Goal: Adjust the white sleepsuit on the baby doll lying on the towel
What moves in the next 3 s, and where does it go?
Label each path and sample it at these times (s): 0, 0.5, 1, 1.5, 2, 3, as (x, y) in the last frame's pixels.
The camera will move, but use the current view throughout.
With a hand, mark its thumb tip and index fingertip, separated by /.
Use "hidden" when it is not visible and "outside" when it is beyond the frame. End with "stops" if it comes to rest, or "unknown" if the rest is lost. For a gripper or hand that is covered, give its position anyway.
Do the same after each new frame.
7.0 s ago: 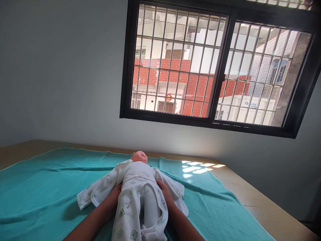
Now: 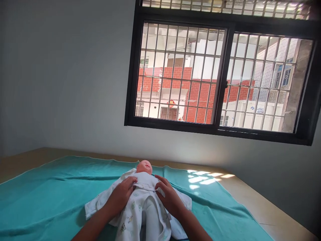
baby doll in white sleepsuit: (144, 192) (142, 181) (140, 185) (140, 188) stops
left hand: (134, 184)/(137, 182) (138, 169)/(136, 175) (138, 171)/(135, 174) (126, 187)/(127, 185) (125, 180)/(126, 181) (122, 191)/(124, 195)
right hand: (155, 191)/(153, 191) (148, 171)/(149, 176) (145, 172)/(148, 176) (152, 184)/(153, 187) (155, 181)/(157, 183) (156, 194)/(154, 186)

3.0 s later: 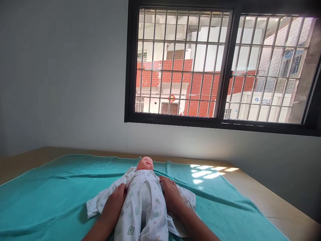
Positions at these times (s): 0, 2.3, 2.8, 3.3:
left hand: (125, 189)/(128, 194) (130, 187)/(138, 188) unknown

